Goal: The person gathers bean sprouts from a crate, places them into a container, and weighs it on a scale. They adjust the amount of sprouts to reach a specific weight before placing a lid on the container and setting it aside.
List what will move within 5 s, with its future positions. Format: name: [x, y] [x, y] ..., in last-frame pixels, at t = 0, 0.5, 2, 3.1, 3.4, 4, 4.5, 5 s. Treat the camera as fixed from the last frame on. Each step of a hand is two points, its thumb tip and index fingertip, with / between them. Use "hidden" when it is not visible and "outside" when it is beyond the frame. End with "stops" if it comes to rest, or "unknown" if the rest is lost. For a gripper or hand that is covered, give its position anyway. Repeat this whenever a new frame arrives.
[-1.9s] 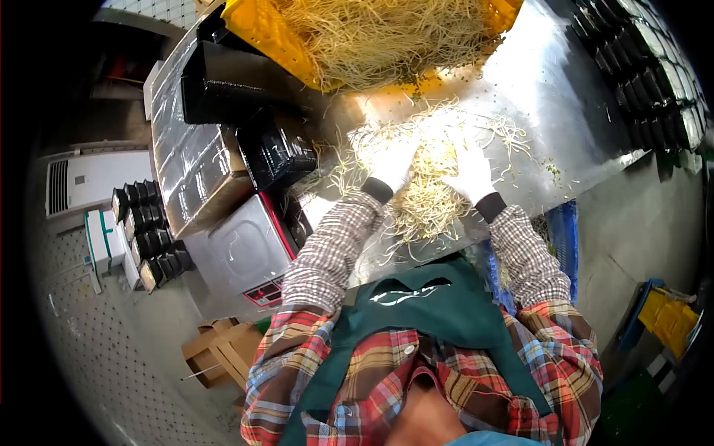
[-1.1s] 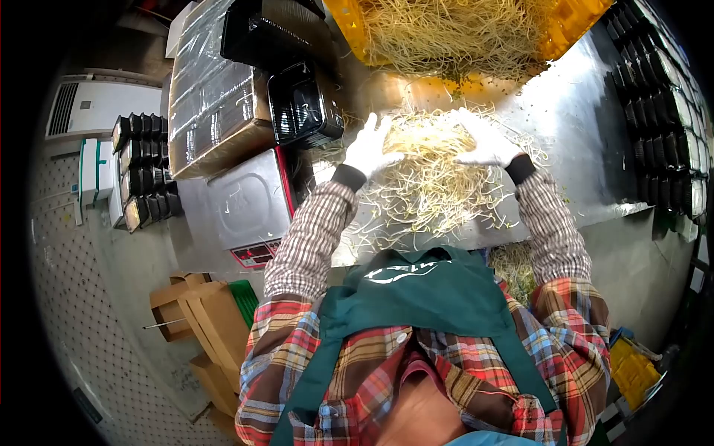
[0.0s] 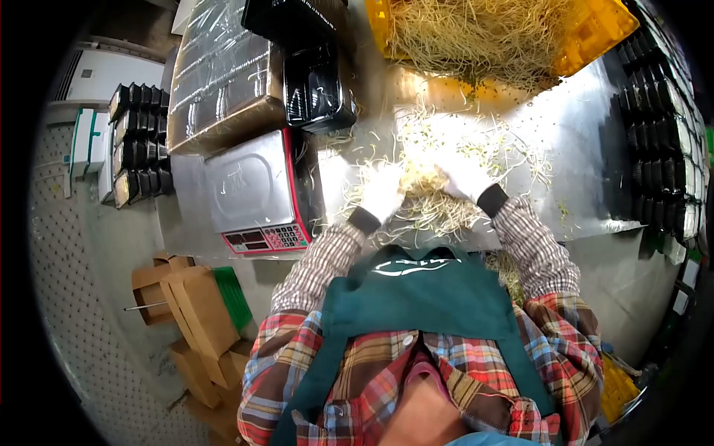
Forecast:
bunch of bean sprouts: [424, 178] [401, 167] [426, 202] [397, 185] [399, 187] [405, 177] [401, 180] [394, 193]
left hand: [398, 191]/[400, 172] [391, 184]/[369, 132] [417, 210]/[413, 183] [375, 173]/[376, 165] [381, 180]/[388, 172] [387, 159]/[397, 131] [392, 180]/[394, 179] [381, 207]/[383, 162]
right hand: [445, 180]/[428, 156] [411, 172]/[399, 120] [438, 208]/[451, 174] [412, 166]/[423, 144] [383, 177]/[392, 143] [408, 197]/[414, 145] [407, 187]/[421, 141] [407, 215]/[395, 166]

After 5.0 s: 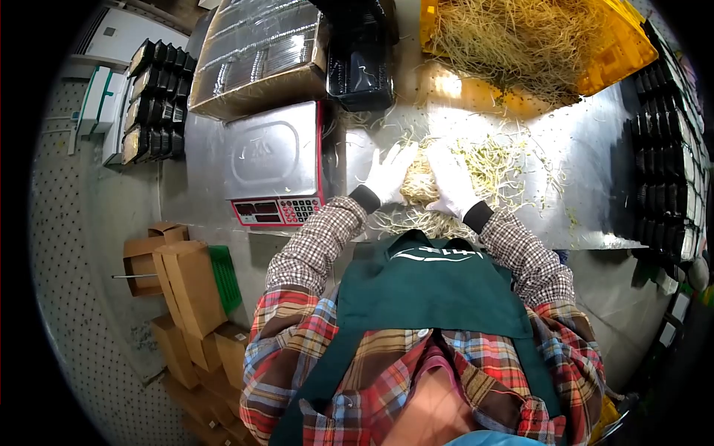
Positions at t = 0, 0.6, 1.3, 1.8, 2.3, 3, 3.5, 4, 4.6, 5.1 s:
black plastic tray: [359, 70] [359, 70] [359, 70] [364, 71] [407, 99] [440, 156] [452, 161] [459, 162] [455, 158] [452, 166]
bunch of bean sprouts: [422, 178] [451, 179] [410, 174] [414, 160] [505, 139] [439, 149] [451, 161] [460, 166] [444, 157] [451, 164]
left hand: [405, 192]/[415, 147] [411, 174]/[416, 164] [348, 93]/[339, 83] [338, 59]/[327, 57] [377, 100]/[371, 87] [432, 164]/[419, 148] [436, 177]/[425, 153] [440, 157]/[449, 138] [419, 164]/[411, 144] [413, 156]/[416, 139]
right hand: [431, 202]/[428, 152] [501, 174]/[494, 163] [417, 205]/[412, 141] [426, 164]/[418, 128] [515, 151]/[509, 132] [452, 161]/[450, 132] [475, 186]/[488, 154] [510, 167]/[510, 161] [444, 180]/[447, 149] [486, 168]/[498, 153]

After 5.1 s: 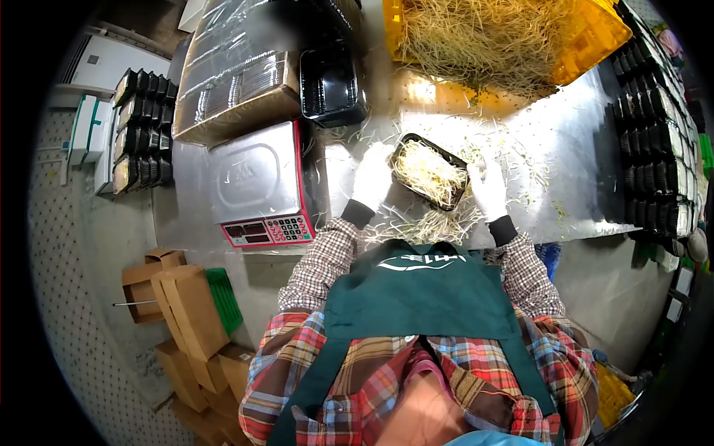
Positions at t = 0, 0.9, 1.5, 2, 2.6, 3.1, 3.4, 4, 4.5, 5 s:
black plastic tray: [430, 172] [246, 151] [219, 163] [225, 169] [226, 174] [237, 173] stops
bunch of bean sprouts: [428, 171] [244, 153] [219, 166] [225, 171] [225, 174] [235, 172] stops
bunch of bean sprouts: hidden [373, 173] [373, 173] [391, 173] [434, 195] [484, 174] [498, 147] [519, 116] [529, 130] [535, 106]
left hand: [390, 166]/[392, 149] [223, 194]/[220, 188] [205, 205]/[204, 194] [207, 200]/[208, 195] [209, 202]/[209, 196] [425, 175]/[406, 137] [457, 162]/[454, 139] [467, 137]/[466, 118] [478, 138]/[471, 121] [497, 122]/[493, 127]
right hand: [464, 170]/[475, 154] [336, 246]/[324, 237] [311, 174]/[311, 154] [413, 178]/[414, 163] [459, 237]/[470, 203] [477, 190]/[484, 154] [480, 174]/[485, 131] [506, 146]/[506, 120] [511, 153]/[521, 133] [488, 131]/[509, 111]

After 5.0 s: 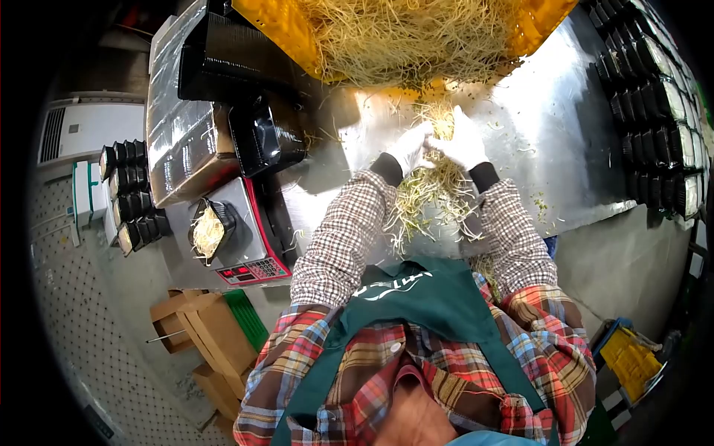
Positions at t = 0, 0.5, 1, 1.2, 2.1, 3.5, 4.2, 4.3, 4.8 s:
black plastic tray: [266, 134] [266, 134] [266, 134] [266, 134] [261, 133] [251, 204] [306, 232] [312, 223] [316, 197]
bunch of bean sprouts: [440, 128] [422, 147] [419, 151] [429, 160] [469, 138] [257, 199] [312, 230] [318, 220] [321, 197]
green bean sprout scraps: [430, 201] [430, 201] [430, 201] [430, 201] [430, 201] [430, 201] [430, 201] [433, 198] [498, 331]
left hand: [436, 130]/[438, 132] [400, 145]/[404, 128] [382, 158]/[384, 142] [412, 165]/[413, 156] [232, 163]/[233, 158] [228, 247]/[226, 232] [277, 258]/[277, 246] [282, 249]/[282, 238] [289, 225]/[292, 213]
right hand: [433, 138]/[457, 107] [438, 153]/[431, 125] [448, 155]/[447, 132] [428, 173]/[432, 143] [463, 155]/[464, 130] [340, 263]/[324, 250] [343, 147]/[351, 130] [390, 144]/[402, 132] [424, 241]/[431, 233]

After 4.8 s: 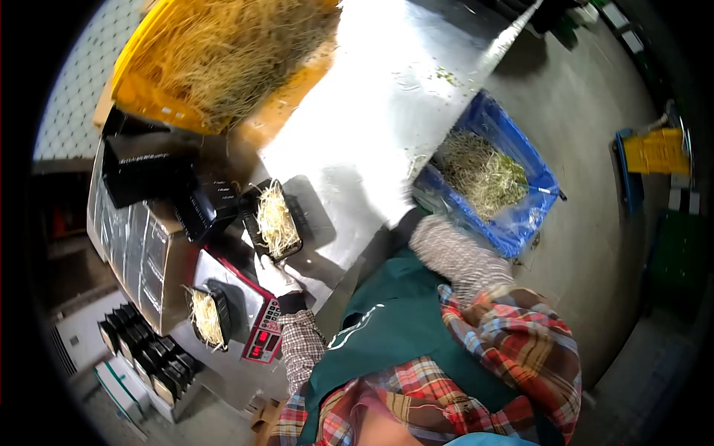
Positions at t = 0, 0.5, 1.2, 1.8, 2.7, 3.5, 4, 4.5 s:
large bundle of bean sprouts: hidden hidden hidden [257, 14] outside [303, 91] [304, 86] [306, 102]
left hand: [262, 255]/[259, 245] [255, 255]/[247, 248] [235, 29]/[203, 9] [213, 3]/outside [241, 13]/outside [344, 154]/[313, 118] [315, 133]/[301, 110] [316, 145]/[307, 138]
right hand: [374, 171]/[373, 161] [455, 136]/[453, 124] outside outside outside [367, 108]/[329, 88] [352, 81]/[309, 65] [351, 102]/[322, 91]

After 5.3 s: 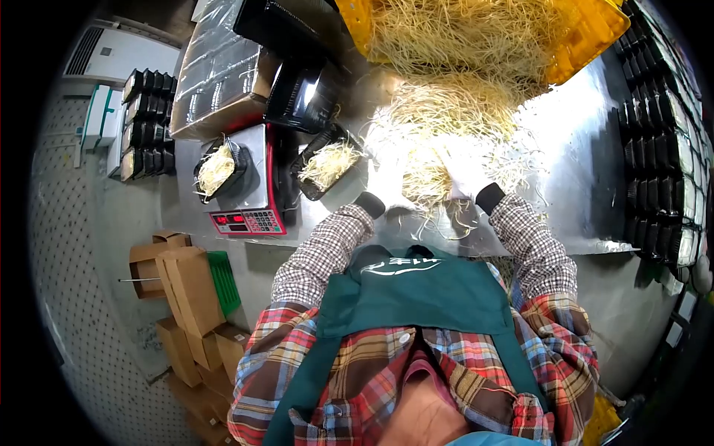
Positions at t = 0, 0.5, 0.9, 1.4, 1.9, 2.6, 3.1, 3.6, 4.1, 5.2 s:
black plastic tray: [219, 168] [219, 168] [219, 168] [219, 168] [219, 168] [219, 168] [219, 168] [219, 168] [230, 170] [234, 167]
bunch of bean sprouts: [215, 169] [215, 169] [215, 169] [215, 169] [215, 169] [215, 169] [215, 169] [215, 169] [222, 174] [231, 169]
large bundle of bean sprouts: [441, 139] [447, 143] [437, 140] [440, 140] [423, 140] stops
handful of bean sprouts: hidden hidden hidden [495, 124] [402, 150] [393, 163] [395, 148] [382, 118] [198, 167] [233, 162]
left hand: [413, 194]/[402, 150] [405, 179]/[413, 163] [415, 157]/[413, 128] [406, 163]/[417, 149] [391, 206]/[392, 189] [398, 218]/[397, 199] [375, 225]/[377, 209] [197, 202]/[188, 197] [206, 180]/[203, 162] [227, 175]/[222, 155]
right hand: [440, 182]/[436, 143] [508, 146]/[504, 132] [440, 156]/[432, 130] [510, 142]/[506, 134] [419, 171]/[414, 119] [402, 183]/[396, 135] [412, 159]/[406, 116] [394, 141]/[390, 111] [207, 178]/[194, 154] [245, 149]/[243, 144]

